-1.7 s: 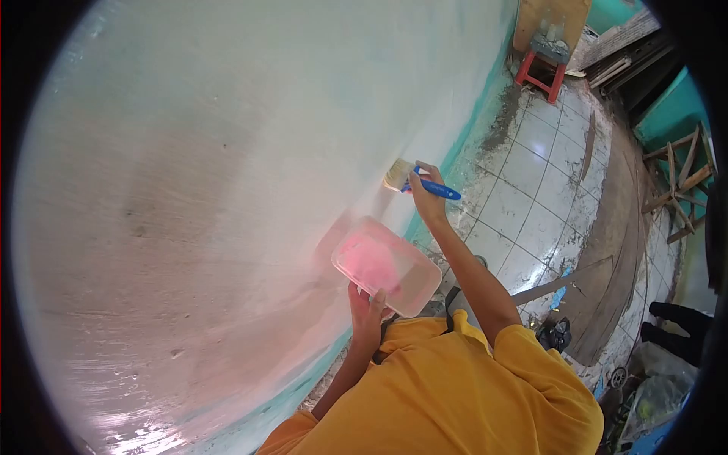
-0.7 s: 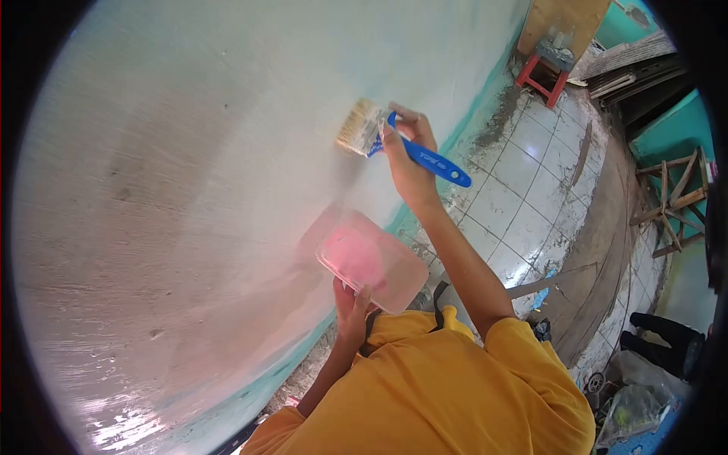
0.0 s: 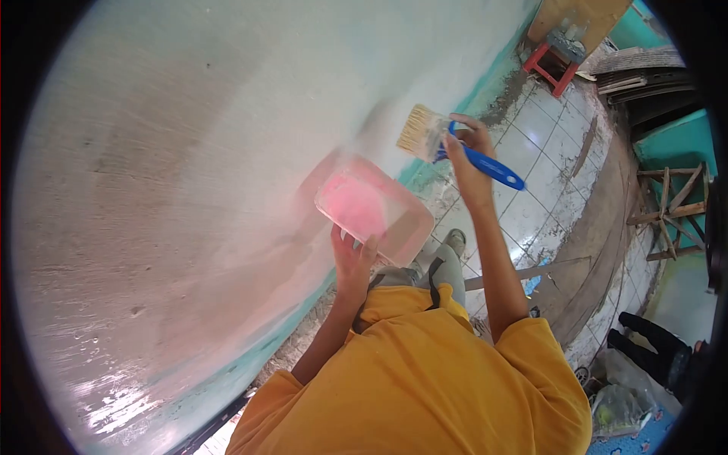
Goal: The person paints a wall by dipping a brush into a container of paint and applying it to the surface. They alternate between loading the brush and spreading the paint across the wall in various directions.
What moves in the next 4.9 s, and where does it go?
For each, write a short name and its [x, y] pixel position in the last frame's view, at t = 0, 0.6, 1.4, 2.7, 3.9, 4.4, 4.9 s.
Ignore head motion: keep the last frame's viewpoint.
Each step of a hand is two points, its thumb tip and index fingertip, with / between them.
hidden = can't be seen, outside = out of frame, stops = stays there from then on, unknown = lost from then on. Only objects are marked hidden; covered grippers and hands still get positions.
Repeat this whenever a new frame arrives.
blue-handled paintbrush: [457, 149] [486, 183] [525, 135] [452, 89] [453, 74] [463, 40] [462, 34]
plastic container of pink paint: [373, 212] [428, 169] [441, 145] [409, 168] [423, 198] [422, 198] [419, 170]
left hand: [375, 236]/[346, 216] [445, 197]/[397, 177] [449, 162]/[413, 155] [413, 187]/[381, 176] [428, 216]/[394, 206] [430, 220]/[395, 211] [424, 191]/[388, 182]
right hand: [448, 137]/[453, 117] [473, 177]/[480, 175] [513, 121]/[510, 111] [447, 76]/[448, 69] [452, 62]/[454, 51] [457, 25]/[460, 15] [448, 16]/[453, 9]

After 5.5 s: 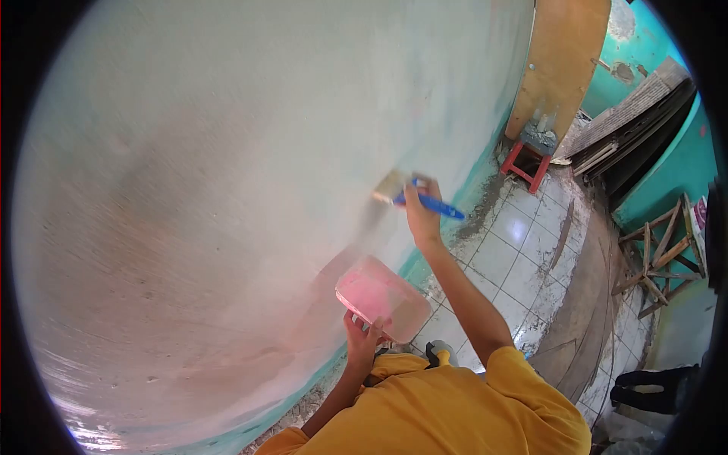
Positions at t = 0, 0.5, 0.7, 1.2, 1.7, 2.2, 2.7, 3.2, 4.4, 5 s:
blue-handled paintbrush: [416, 198] [420, 176] [425, 182] [429, 155] [434, 71] [431, 70] [432, 144] [432, 169] [418, 88] [430, 187]
right hand: [406, 184]/[412, 177] [414, 163]/[417, 154] [415, 169]/[419, 164] [421, 142]/[424, 138] [425, 53]/[429, 49] [416, 51]/[422, 50] [424, 128]/[429, 126] [424, 152]/[428, 149] [412, 73]/[414, 63] [424, 176]/[427, 166]

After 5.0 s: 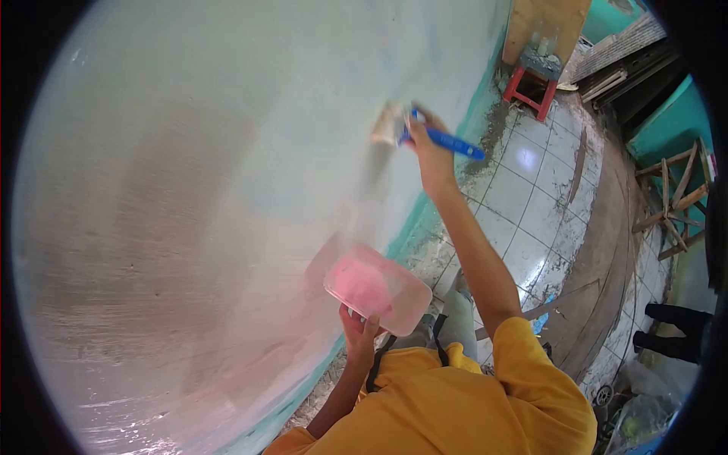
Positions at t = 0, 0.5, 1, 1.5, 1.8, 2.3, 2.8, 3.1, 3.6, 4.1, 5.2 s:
blue-handled paintbrush: [422, 132] [426, 187] [420, 184] [383, 112] [410, 211] [374, 154] [301, 133] [382, 222] [308, 180] [294, 210] [354, 260]
plastic container of pink paint: [378, 289] [376, 283] [377, 286] [368, 288] [366, 292] [360, 296] [357, 308] [356, 327] [348, 333] [340, 335] [322, 345]
left hand: [376, 313]/[352, 295] [375, 306]/[353, 287] [377, 308]/[355, 290] [367, 314]/[346, 294] [365, 317]/[344, 298] [360, 325]/[339, 302] [357, 335]/[337, 313] [359, 354]/[338, 333] [348, 360]/[329, 338] [339, 364]/[322, 338] [323, 372]/[308, 348]
right hand: [411, 118]/[414, 105] [418, 177]/[422, 170] [414, 174]/[417, 165] [372, 91]/[378, 74] [404, 198]/[406, 191] [365, 135]/[372, 119] [260, 101]/[286, 69] [371, 208]/[380, 196] [284, 161]/[304, 129] [252, 195]/[277, 161] [340, 249]/[350, 233]

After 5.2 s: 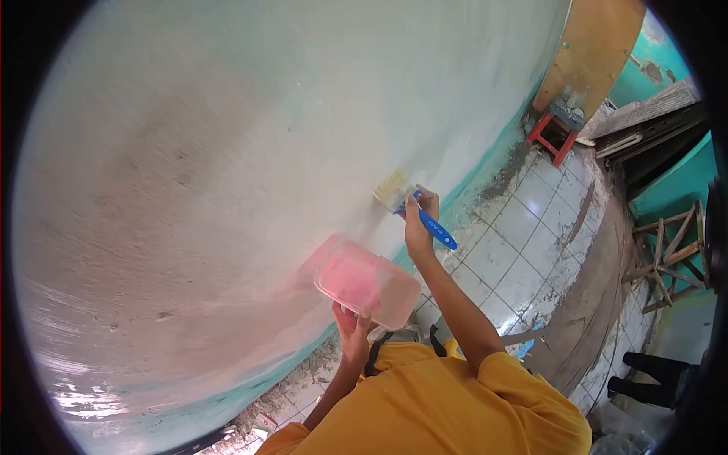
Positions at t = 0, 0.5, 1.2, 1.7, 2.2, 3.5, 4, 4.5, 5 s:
blue-handled paintbrush: [414, 210] [478, 225] [522, 214] [554, 200] [538, 190] [473, 164] [488, 123] [499, 102] [486, 125]
plastic container of pink paint: [366, 286] [399, 261] [476, 211] [492, 202] [465, 205] [444, 232] [448, 226] [454, 224] [456, 227]
left hand: [366, 309]/[345, 291] [398, 283]/[371, 266] [493, 235]/[452, 219] [504, 217]/[472, 212] [472, 221]/[441, 213] [452, 247]/[420, 242] [457, 241]/[425, 236] [463, 238]/[431, 232] [464, 241]/[432, 235]
right hand: [408, 196]/[416, 188] [471, 213]/[475, 198] [513, 210]/[513, 201] [540, 193]/[542, 179] [534, 179]/[533, 173] [468, 155]/[471, 148] [486, 112]/[486, 105] [493, 89]/[494, 82] [480, 113]/[481, 106]

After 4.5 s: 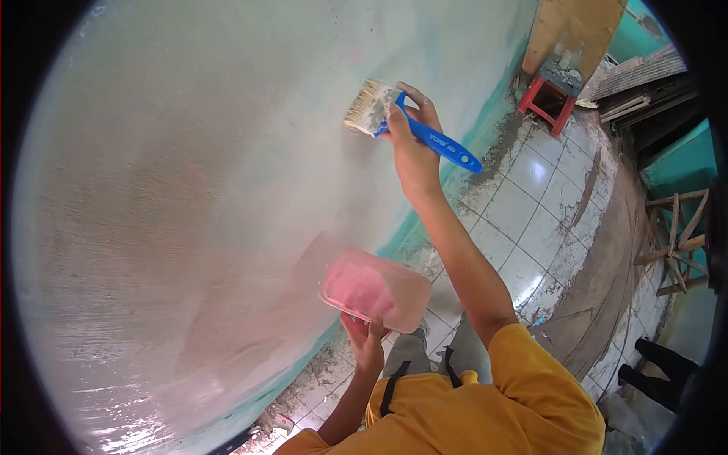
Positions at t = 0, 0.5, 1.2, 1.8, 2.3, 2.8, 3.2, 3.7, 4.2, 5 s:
blue-handled paintbrush: [408, 125] [407, 152] [393, 149] [397, 166] [414, 207] [406, 189] [402, 184] [413, 202] [409, 199] [447, 274]
plastic container of pink paint: [374, 290] [377, 294] [370, 294] [362, 292] [361, 292] [362, 286] [366, 283] [363, 280] [364, 275] [371, 254]
left hand: [377, 316]/[351, 298] [379, 319]/[353, 301] [372, 320]/[349, 302] [364, 319]/[340, 300] [361, 318]/[338, 299] [363, 312]/[339, 292] [366, 308]/[342, 290] [363, 306]/[339, 287] [363, 301]/[341, 281] [389, 288]/[343, 266]
right hand: [392, 108]/[401, 88] [393, 138]/[400, 122] [374, 136]/[387, 114] [380, 155]/[392, 135] [406, 196]/[413, 186] [398, 180]/[406, 163] [389, 175]/[400, 158] [402, 193]/[411, 180] [399, 190]/[409, 175] [423, 266]/[431, 243]

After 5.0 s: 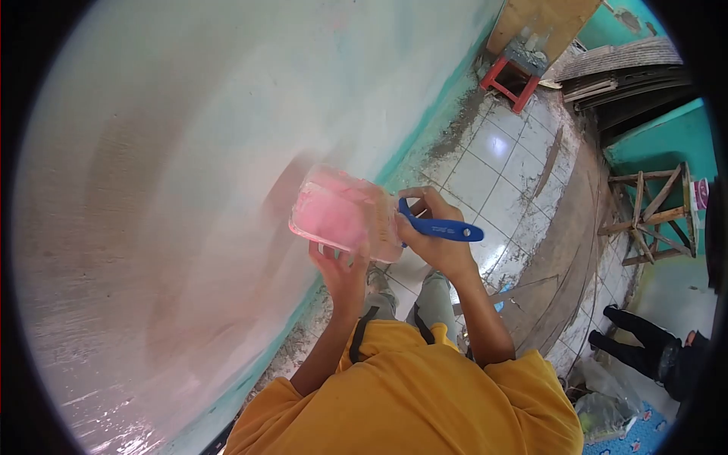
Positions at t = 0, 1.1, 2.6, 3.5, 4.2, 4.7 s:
blue-handled paintbrush: [424, 226] [478, 208] [385, 89] [375, 86] [385, 109] [393, 119]
plastic container of pink paint: [346, 215] [395, 203] [335, 230] [330, 234] [328, 241] [331, 244]
left hand: [366, 246]/[318, 230] [413, 228]/[366, 220] [342, 255]/[309, 241] [337, 262]/[302, 246] [331, 269]/[301, 250] [337, 271]/[305, 253]
right hand: [400, 220]/[406, 198] [460, 198]/[463, 181] [368, 76]/[378, 60] [369, 71]/[375, 57] [379, 99]/[384, 85] [396, 111]/[393, 100]

